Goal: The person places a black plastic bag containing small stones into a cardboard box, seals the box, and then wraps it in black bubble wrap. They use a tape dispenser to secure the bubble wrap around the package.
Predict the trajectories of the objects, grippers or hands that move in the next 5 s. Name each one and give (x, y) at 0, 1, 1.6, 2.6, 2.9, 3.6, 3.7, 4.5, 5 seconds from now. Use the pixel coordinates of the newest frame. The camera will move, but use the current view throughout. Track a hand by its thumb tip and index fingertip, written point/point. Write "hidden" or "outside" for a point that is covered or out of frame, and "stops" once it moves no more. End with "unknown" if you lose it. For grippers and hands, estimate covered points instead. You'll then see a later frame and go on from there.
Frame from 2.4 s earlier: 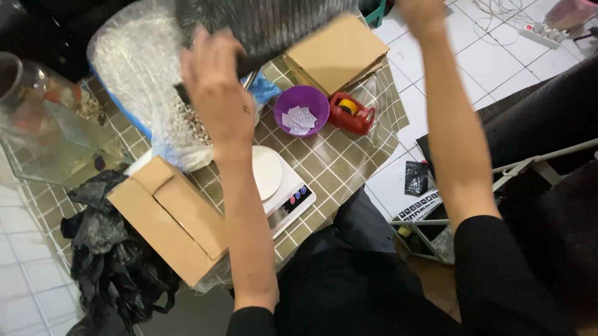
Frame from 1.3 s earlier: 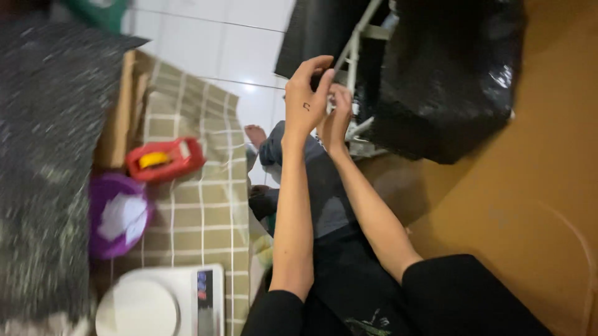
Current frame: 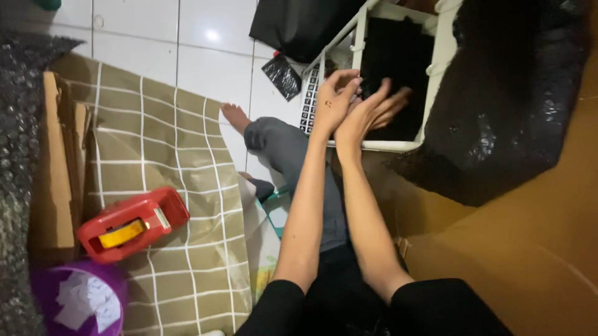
small black bubble wrap piece: hidden (317, 73) (279, 72) (276, 74) (281, 74) (270, 115) (265, 117) (279, 94) (262, 115)
small black bubble wrap piece: hidden hidden (364, 80) (284, 81) (287, 79) (274, 118) (270, 120) (285, 94) (269, 114)
left hand: (357, 84)/(357, 75) (295, 67)/(291, 75) (261, 76)/(270, 73) (263, 74)/(270, 77) (262, 73)/(260, 62) (229, 141)/(246, 86) (229, 103)/(244, 86) (170, 226)/(178, 186) (235, 261)/(213, 217)
right hand: (358, 99)/(386, 81) (342, 100)/(357, 75) (370, 90)/(382, 82) (319, 88)/(320, 82) (317, 98)/(323, 85) (297, 155)/(293, 142) (295, 144)/(308, 125) (304, 160)/(307, 150) (292, 200)/(287, 172)

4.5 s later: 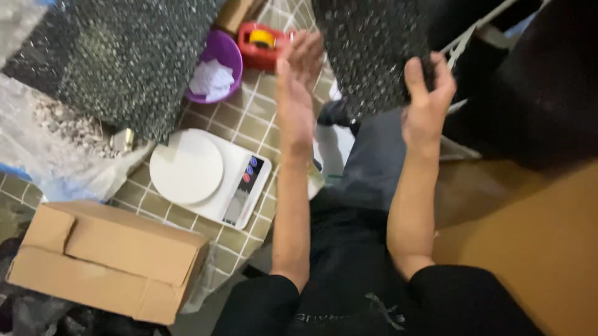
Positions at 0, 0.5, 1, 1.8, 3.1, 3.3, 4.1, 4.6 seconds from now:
brown cardboard box: (107, 261) (107, 261) (107, 261) (107, 261) (69, 280) (80, 265) (42, 250) outside
small black bubble wrap piece: (372, 51) (333, 93) (253, 161) (26, 205) stops
small black bubble wrap piece: (375, 55) (336, 97) (258, 163) (26, 205) stops
left hand: (283, 69)/(302, 45) (323, 119)/(310, 88) (286, 158)/(255, 134) (238, 191)/(161, 211) (177, 234)/(124, 307) (172, 229)/(134, 293) (137, 208)/(110, 245) outside
right hand: (411, 66)/(413, 63) (391, 90)/(392, 72) (332, 134)/(326, 103) (261, 123)/(253, 114) (326, 69)/(342, 86) outside outside outside

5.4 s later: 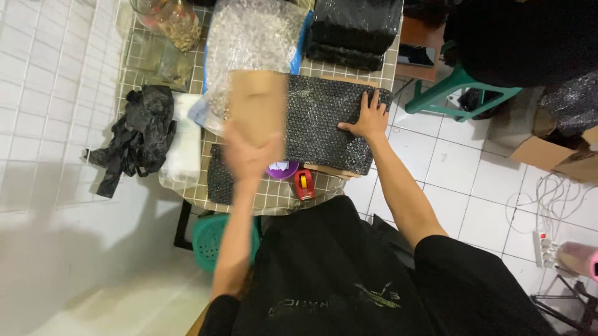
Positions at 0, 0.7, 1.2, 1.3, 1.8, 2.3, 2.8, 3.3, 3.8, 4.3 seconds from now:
large black bubble wrap sheet: (322, 121) (322, 121) (322, 121) (311, 124) (310, 121) (360, 111) (363, 112) (362, 111) (313, 111) (365, 111)
brown cardboard box: (257, 110) (332, 114) (336, 116) stops
left hand: (279, 134)/(233, 118) (306, 117)/(290, 109) (282, 117)/(256, 107) (281, 118)/(256, 108) (285, 107)/(273, 99) (332, 112)/(329, 93) (314, 141)/(304, 125) (303, 128)/(299, 120) (294, 125)/(290, 115) (313, 132)/(312, 117)
right hand: (339, 125)/(367, 92) (337, 114)/(347, 111) (344, 114)/(351, 114) (343, 114)/(351, 114) (342, 115)/(349, 116) (342, 113)/(350, 114) (342, 111)/(350, 113) (342, 112)/(350, 114) stops

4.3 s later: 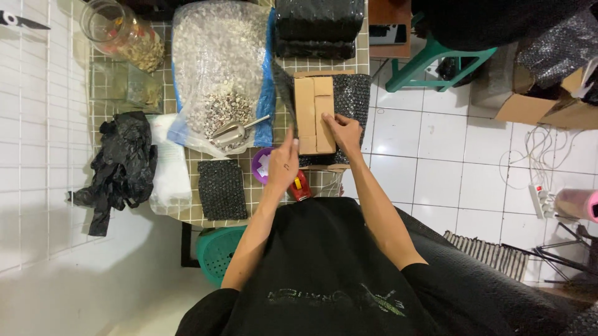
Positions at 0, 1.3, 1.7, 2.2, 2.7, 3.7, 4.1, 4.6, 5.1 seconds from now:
large black bubble wrap sheet: (343, 107) (337, 107) (334, 115) (338, 115) (340, 115) (307, 108) (295, 95) (305, 99) (322, 94)
left hand: (294, 140)/(290, 125) (336, 139)/(311, 110) (321, 137)/(304, 108) (319, 135)/(302, 107) (316, 135)/(301, 107) (324, 153)/(300, 111) (321, 149)/(304, 142) (316, 151)/(303, 124) (309, 133)/(308, 107)
right hand: (323, 117)/(331, 117) (336, 115)/(335, 124) (358, 120)/(351, 141) (377, 128)/(376, 130) (382, 133)/(384, 131) (304, 95)/(308, 83) (278, 114)/(280, 109) (287, 113)/(290, 115) (377, 88)/(383, 78)

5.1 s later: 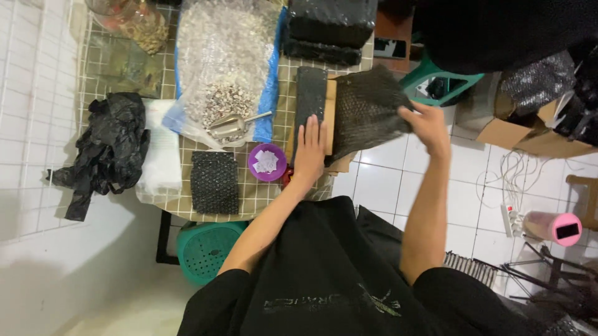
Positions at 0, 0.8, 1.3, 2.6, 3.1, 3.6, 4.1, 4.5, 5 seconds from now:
large black bubble wrap sheet: (348, 112) (303, 123) stops
small black bubble wrap piece: (215, 182) (215, 182) (215, 182) (215, 182) (215, 182) (209, 185) (200, 175) (272, 128) (304, 114)
small black bubble wrap piece: (215, 182) (215, 182) (215, 182) (215, 182) (215, 182) (209, 185) (200, 175) (276, 130) (339, 120)
red tape dispenser: (287, 177) (287, 177) (287, 177) (275, 179) stops
purple bowl of paper slips: (266, 162) (266, 162) (266, 162) (252, 158) stops
left hand: (321, 146)/(325, 121) (268, 149)/(249, 123) (222, 167)/(202, 161) (265, 166)/(223, 142) (216, 174)/(183, 171) (206, 179)/(181, 179) (196, 172)/(185, 173) (270, 138)/(258, 122) (295, 106)/(292, 99)
right hand: (396, 111)/(401, 102) (363, 128)/(372, 115) (334, 137)/(347, 126) (261, 188)/(283, 180) (279, 146)/(303, 145) (297, 138)/(328, 108) (306, 139)/(340, 108) (291, 150)/(296, 123) (352, 124)/(349, 129)

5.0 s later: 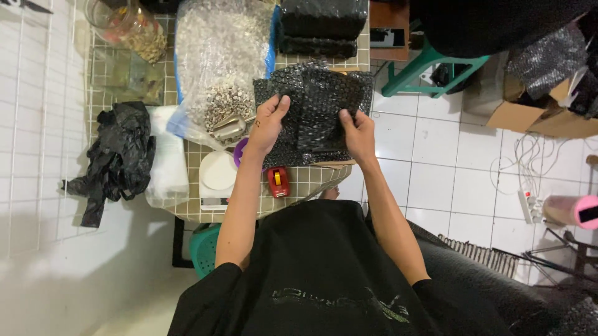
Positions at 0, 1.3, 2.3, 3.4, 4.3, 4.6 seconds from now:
small black bubble wrap piece: (294, 107) (240, 123) stops
small black bubble wrap piece: (329, 110) (339, 167) (342, 166) (342, 160) (347, 137) (345, 138)
left hand: (285, 100)/(284, 94) (357, 109)/(337, 75) (359, 108)/(357, 71) (359, 117)/(359, 75) (360, 119)/(358, 76) (365, 115)/(357, 77)
right hand: (344, 114)/(341, 119) (348, 170)/(347, 171) (352, 166)/(356, 164) (352, 161)/(359, 163) (360, 126)/(360, 128) (362, 121)/(365, 127)

